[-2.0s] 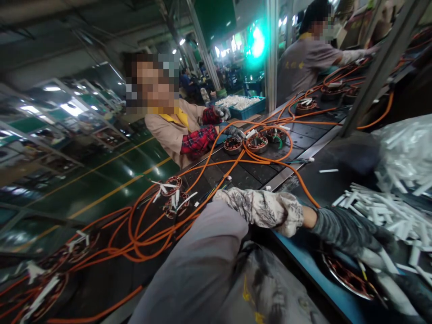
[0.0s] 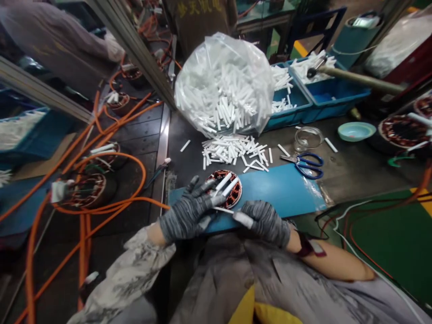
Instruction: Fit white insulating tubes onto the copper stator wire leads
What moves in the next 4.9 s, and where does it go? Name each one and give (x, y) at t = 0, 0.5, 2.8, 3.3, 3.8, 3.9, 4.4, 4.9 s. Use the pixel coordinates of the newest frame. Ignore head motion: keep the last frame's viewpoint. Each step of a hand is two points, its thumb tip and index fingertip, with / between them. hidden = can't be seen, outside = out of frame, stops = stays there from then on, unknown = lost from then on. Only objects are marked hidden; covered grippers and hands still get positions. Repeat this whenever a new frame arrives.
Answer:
copper-wound stator with orange cable: (225, 189) (214, 188) outside outside stops
copper-wound stator with orange cable: (88, 189) (88, 189) (88, 189) (132, 202) (176, 214) (191, 206) (211, 196) (222, 197)
left hand: (209, 212)/(226, 200) (224, 203)/(225, 193) (71, 277)/(41, 279) unknown
right hand: (235, 210)/(239, 219) (253, 169)/(255, 166) unknown

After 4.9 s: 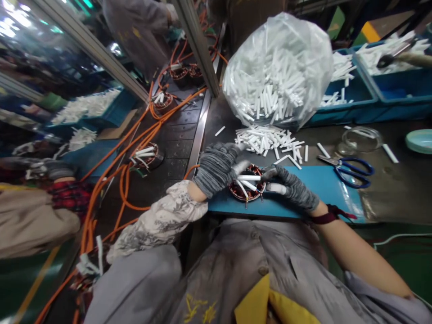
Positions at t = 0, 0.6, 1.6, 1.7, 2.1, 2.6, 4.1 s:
copper-wound stator with orange cable: (247, 183) (248, 181) (250, 180) (250, 180) (250, 184) (252, 186) (245, 173)
left hand: (248, 166)/(243, 152) (247, 184)/(243, 180) (255, 174)/(254, 165) (255, 183)/(257, 175) (249, 186)/(255, 183) (261, 193)/(256, 187) (239, 186)/(249, 179)
right hand: (265, 185)/(263, 179) (251, 185)/(248, 183) (261, 196)/(256, 185) (258, 193)/(254, 184) (258, 190)/(253, 188) (263, 186)/(264, 181) (274, 180)/(263, 176)

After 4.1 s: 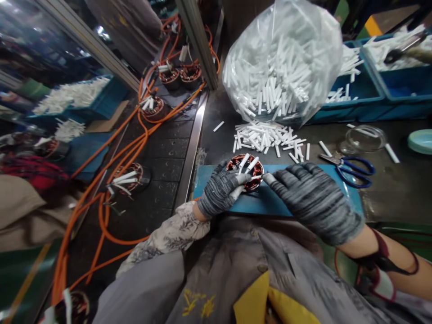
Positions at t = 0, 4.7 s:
right hand: (276, 181)/(265, 176) (271, 193)/(262, 189)

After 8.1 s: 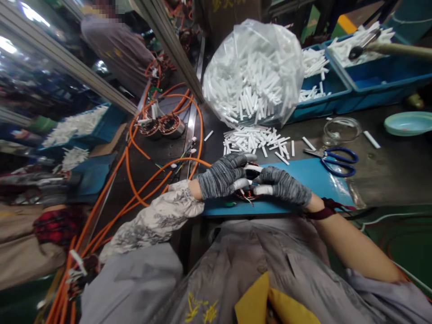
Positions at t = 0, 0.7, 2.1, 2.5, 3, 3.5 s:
copper-wound stator with orange cable: (248, 182) (250, 182) (235, 177) stops
white insulating tube: hidden hidden (269, 173) (268, 172) (258, 179) (253, 188)
left hand: (246, 181)/(256, 175) (254, 186)/(256, 179) (237, 194)/(241, 184) (238, 192)/(242, 182) (238, 192)/(242, 182) (242, 195)/(246, 182)
right hand: (250, 190)/(248, 190) (257, 183)/(256, 175) (269, 172)/(265, 171) (268, 172)/(264, 172) (261, 182)/(255, 178) (259, 188)/(257, 185)

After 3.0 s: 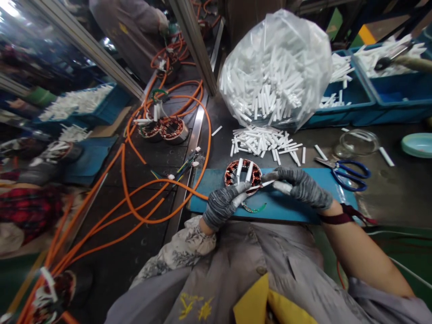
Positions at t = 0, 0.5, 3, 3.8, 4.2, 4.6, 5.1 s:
copper-wound stator with orange cable: (173, 130) (173, 130) (173, 130) (139, 169) (173, 179) (222, 180) (223, 177)
white insulating tube: (268, 184) (260, 191) hidden hidden hidden hidden hidden
left hand: (244, 194)/(249, 184) (248, 197)/(254, 185) (192, 173)/(182, 157) (173, 169)/(149, 158) (189, 185)/(180, 163) (246, 213)/(249, 201) (194, 215)/(192, 198)
right hand: (272, 187)/(264, 181) (267, 193)/(265, 189) (290, 191)/(289, 186) (288, 191)/(285, 187) (287, 190)/(285, 186) (286, 190)/(284, 185) (218, 209)/(212, 186)

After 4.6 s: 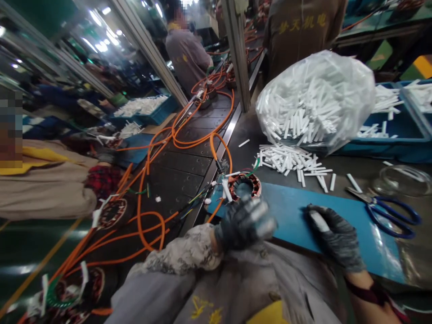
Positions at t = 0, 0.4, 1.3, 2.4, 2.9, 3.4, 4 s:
copper-wound stator with orange cable: (244, 188) (244, 186) (268, 200) (266, 198) (266, 200) (268, 197) (269, 200)
left hand: (262, 226)/(267, 214) (209, 216)/(210, 199) (280, 203)/(287, 198) (269, 197)/(257, 196) (274, 212)/(276, 198) (266, 199)/(274, 196) (274, 201)/(269, 197)
right hand: (308, 213)/(306, 208) (234, 215)/(232, 192) (287, 220)/(286, 197) (263, 203)/(262, 201) (296, 214)/(298, 204) (272, 210)/(269, 199) (271, 202)/(271, 201)

